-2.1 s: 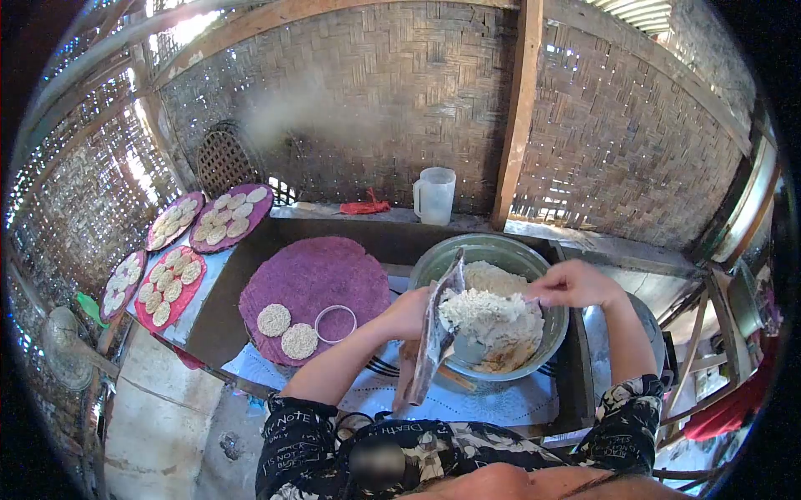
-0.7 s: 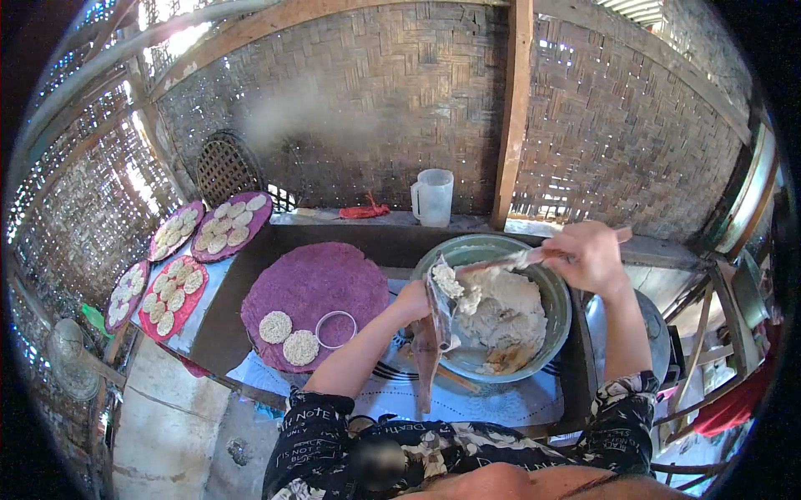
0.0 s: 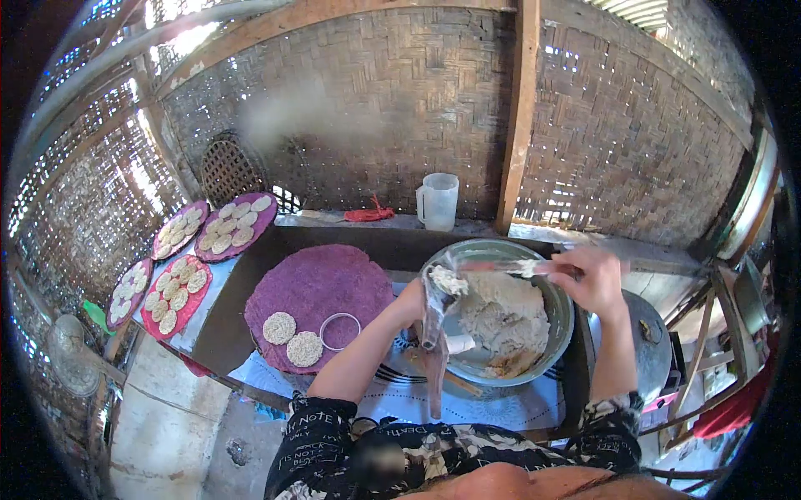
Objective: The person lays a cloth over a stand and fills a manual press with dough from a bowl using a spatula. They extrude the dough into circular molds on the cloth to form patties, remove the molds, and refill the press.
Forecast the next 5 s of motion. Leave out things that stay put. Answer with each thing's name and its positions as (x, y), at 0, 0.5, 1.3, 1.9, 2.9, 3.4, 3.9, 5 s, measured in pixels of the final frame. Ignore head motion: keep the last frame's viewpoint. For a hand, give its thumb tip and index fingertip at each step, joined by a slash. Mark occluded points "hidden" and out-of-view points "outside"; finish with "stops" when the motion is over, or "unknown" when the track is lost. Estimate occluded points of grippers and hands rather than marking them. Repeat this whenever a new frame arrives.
dark dough press body with metal cylinder: (436, 297) (443, 309) (435, 303) (277, 316) (276, 369) (304, 360) (242, 358) (308, 312)
wooden press plunger with white piston: (436, 362) (449, 372) (453, 365) (368, 366) (274, 364) (281, 355) (261, 326) (316, 291)
wooden spatula: (526, 267) (500, 311) (498, 323) (512, 349) stops
left hand: (453, 307)/(455, 288) (458, 303)/(461, 287) (430, 275)/(438, 267) (319, 325)/(315, 301) (292, 394)/(289, 368) (318, 380)/(313, 354) (174, 321)/(195, 236) (251, 252)/(266, 261)
right hand: (554, 278)/(557, 266) (517, 324)/(523, 318) (508, 337)/(515, 330) (415, 390)/(405, 389) (296, 425)/(280, 369) (291, 413)/(291, 354) (341, 357)/(318, 377) (338, 297)/(347, 320)

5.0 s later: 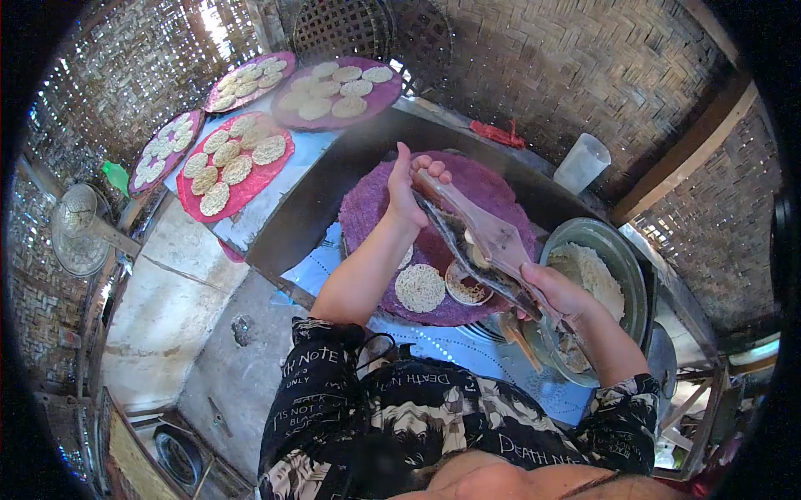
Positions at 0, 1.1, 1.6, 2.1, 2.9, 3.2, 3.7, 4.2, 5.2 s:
dark dough press body with metal cylinder: (469, 262) (481, 269) (424, 201) (400, 213) (389, 216) (369, 213) (374, 195) (450, 226) (437, 215)
wooden press plunger with white piston: (492, 240) (506, 259) (453, 200) (367, 182) (356, 183) (335, 185) (407, 189) (473, 217) (456, 208)
white ring mold: (468, 284) (468, 284) (468, 284) (471, 280) (459, 246) (438, 240) stops
left hand: (396, 144)/(420, 167) (418, 163)/(447, 185) (454, 214)/(449, 202) (376, 170)/(386, 170) (359, 170)/(375, 169) (345, 172)/(356, 174) (399, 200)/(392, 186) (373, 128)/(413, 126) (357, 132)/(397, 133)
right hand: (525, 265)/(507, 284) (543, 293)/(535, 291) (503, 262)/(502, 258) (497, 275)/(503, 274) (487, 244)/(492, 240) (464, 237)/(469, 234) (459, 225)/(448, 238) (508, 232)/(493, 269) (487, 230)/(492, 253)

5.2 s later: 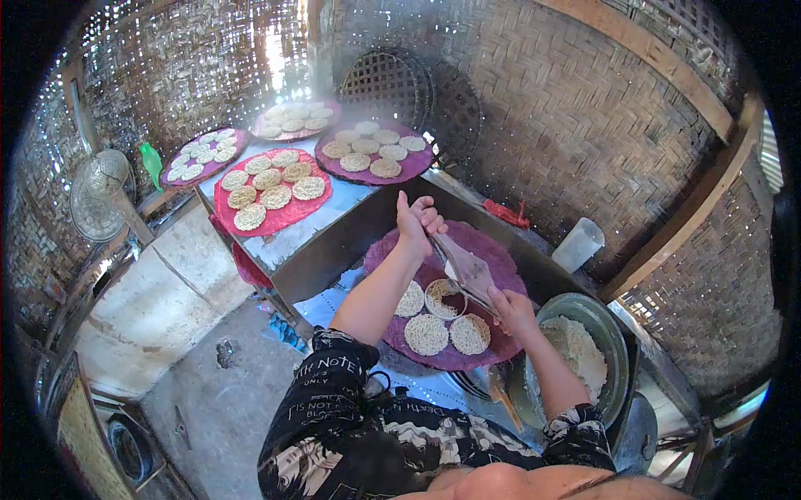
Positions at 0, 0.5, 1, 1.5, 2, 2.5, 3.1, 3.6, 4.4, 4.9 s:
dark dough press body with metal cylinder: (453, 272) (474, 261) (529, 332) (570, 416) (604, 362) (595, 343) (541, 355) (545, 358) (558, 349) (565, 374)
wooden press plunger with white piston: (469, 269) (496, 267) (546, 323) (623, 419) (647, 389) (614, 381) (563, 389) (564, 391) (558, 388) (526, 402)
wooden spatula: hidden hidden (580, 419) (580, 419) (580, 419) (584, 397) (595, 417) (604, 418) (598, 397) (638, 386)
left hand: (398, 192)/(431, 199) (452, 253)/(458, 269) (534, 332)/(534, 312) (556, 414)/(558, 406) (611, 383)/(620, 366) (599, 369)/(605, 341) (549, 380)/(558, 355) (557, 375)/(555, 352) (563, 360)/(571, 347) (570, 374)/(578, 357)
right hand: (493, 289)/(494, 310) (518, 296)/(505, 318) (557, 354)/(538, 366) (614, 415)/(636, 396) (662, 406)/(665, 409) (591, 415)/(590, 409) (590, 418)/(590, 417) (597, 423)/(595, 422) (595, 407)/(592, 400) (636, 396)/(634, 382)

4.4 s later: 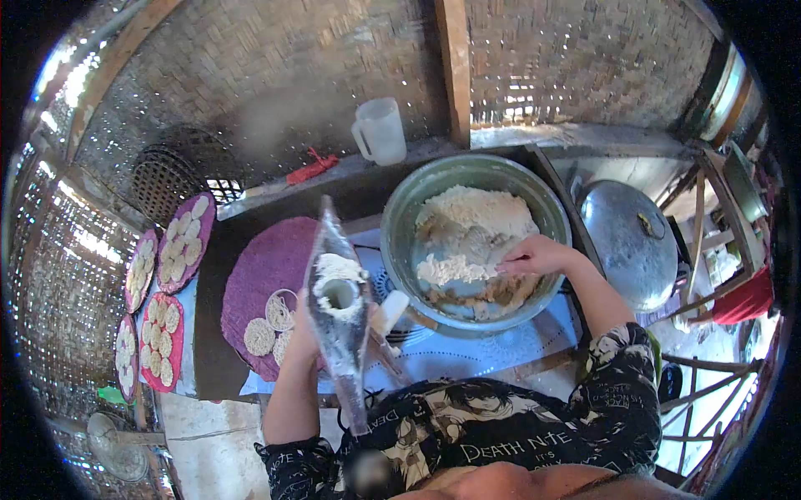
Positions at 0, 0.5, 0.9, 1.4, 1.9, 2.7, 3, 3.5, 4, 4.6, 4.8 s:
dark dough press body with metal cylinder: (339, 300) (408, 293) (398, 280) (396, 278) (369, 272) (359, 258) (368, 255) (373, 249) (368, 255) (238, 300) (229, 348)
wooden press plunger with white piston: (384, 331) (388, 354) (394, 349) (395, 348) (395, 335) (389, 331) (411, 307) (421, 298) (408, 314) (365, 332) (349, 375)
wooden spatula: (498, 266) (499, 236) (510, 236) (485, 217) (479, 202) (477, 180) (446, 213) (448, 213) (465, 206) (509, 261) (509, 261)
left hand: (362, 301)/(358, 281) (411, 291)/(409, 263) (409, 277)/(402, 255) (411, 274)/(401, 252) (391, 277)/(386, 243) (378, 262)/(375, 243) (374, 235)/(373, 217) (376, 236)/(379, 221) (384, 242)/(383, 227) (279, 308)/(280, 285) (271, 365)/(259, 313)
right hand: (509, 275)/(505, 267) (519, 251)/(506, 231) (456, 289)/(449, 276) (481, 260)/(482, 251) (484, 232)/(491, 220) (475, 235)/(472, 218) (454, 251)/(459, 241) (453, 254)/(462, 242) (468, 247)/(475, 238) (428, 302)/(382, 307) (388, 317)/(326, 367)

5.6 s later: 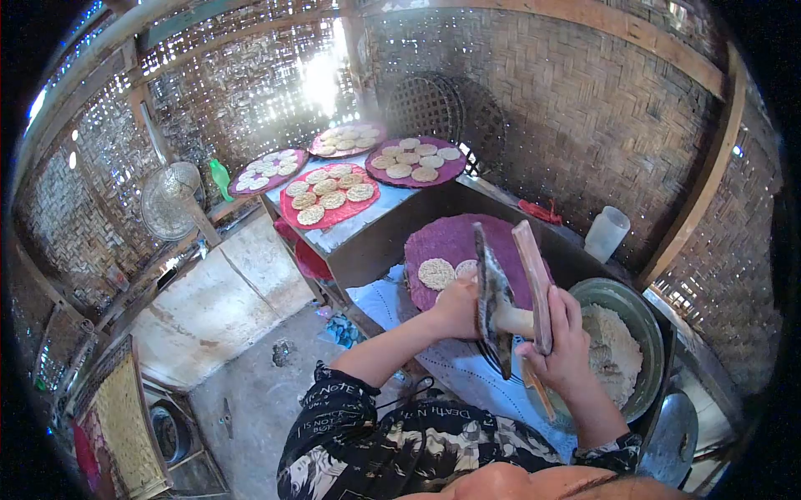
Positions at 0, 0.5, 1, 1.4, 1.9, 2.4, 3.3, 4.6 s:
dark dough press body with metal cylinder: (491, 300) (476, 258) (475, 230) (471, 242) (480, 252) (472, 252) (397, 254) (390, 255)
wooden press plunger with white piston: (534, 287) (509, 247) (498, 216) (485, 228) (496, 243) (489, 244) (384, 226) (375, 232)
white ring mold: (468, 271) (468, 271) (468, 271) (468, 271) (468, 271) (468, 271) (468, 271) (517, 272)
left hand: (496, 327)/(500, 303) (483, 275)/(491, 245) (437, 155)/(458, 163) (432, 175)/(442, 189) (447, 189)/(454, 205) (438, 188)/(446, 204) (405, 229)/(409, 224) (382, 226)/(401, 229)
right hand: (512, 354)/(552, 288) (511, 315)/(509, 286) (525, 239)/(506, 265) (504, 248)/(498, 273) (512, 261)/(512, 283) (500, 265)/(506, 285) (479, 284)/(485, 256) (535, 273)/(539, 273)

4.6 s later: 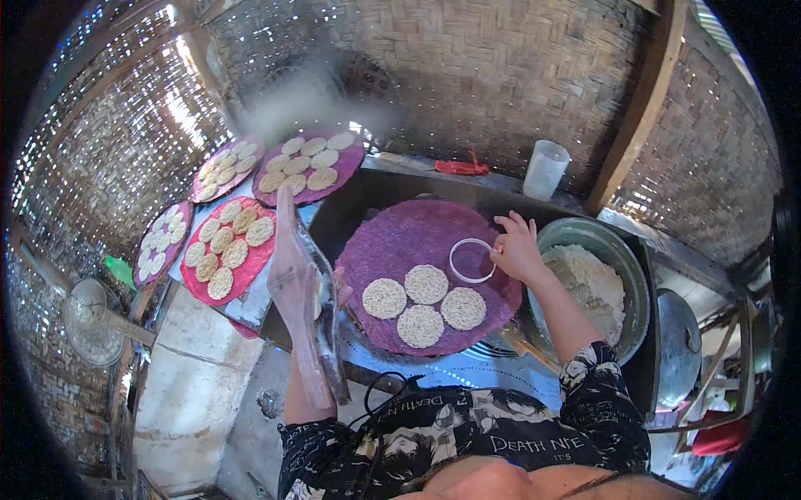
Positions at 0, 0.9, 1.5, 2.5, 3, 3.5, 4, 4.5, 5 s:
dark dough press body with metal cylinder: (325, 306) (348, 318) (386, 316) (447, 334) (423, 333) (437, 342) (460, 300) (581, 317) (569, 320)
wooden press plunger with white piston: (295, 287) (315, 303) (352, 307) (461, 311) (430, 312) (448, 324) (476, 276) (585, 390) (673, 317)
white ring mold: (472, 260) (438, 340) stops
round purple cloth on a tray: (429, 275) (431, 276) (447, 297) (432, 296) stops
left hand: (300, 278)/(323, 269) (355, 295)/(358, 280) (405, 310)/(389, 285) (344, 264)/(382, 253) (315, 266)/(347, 259) (339, 277)/(368, 282) (452, 297)/(452, 278) (555, 360)/(554, 346) (587, 326)/(589, 307)
right hand: (495, 256)/(498, 254) (506, 265)/(502, 263) (480, 359)/(468, 354) (497, 314)/(499, 351) (461, 320)/(477, 345) (481, 333)/(498, 356) (502, 309)/(492, 326) (585, 378)/(593, 364) (708, 319)/(714, 317)

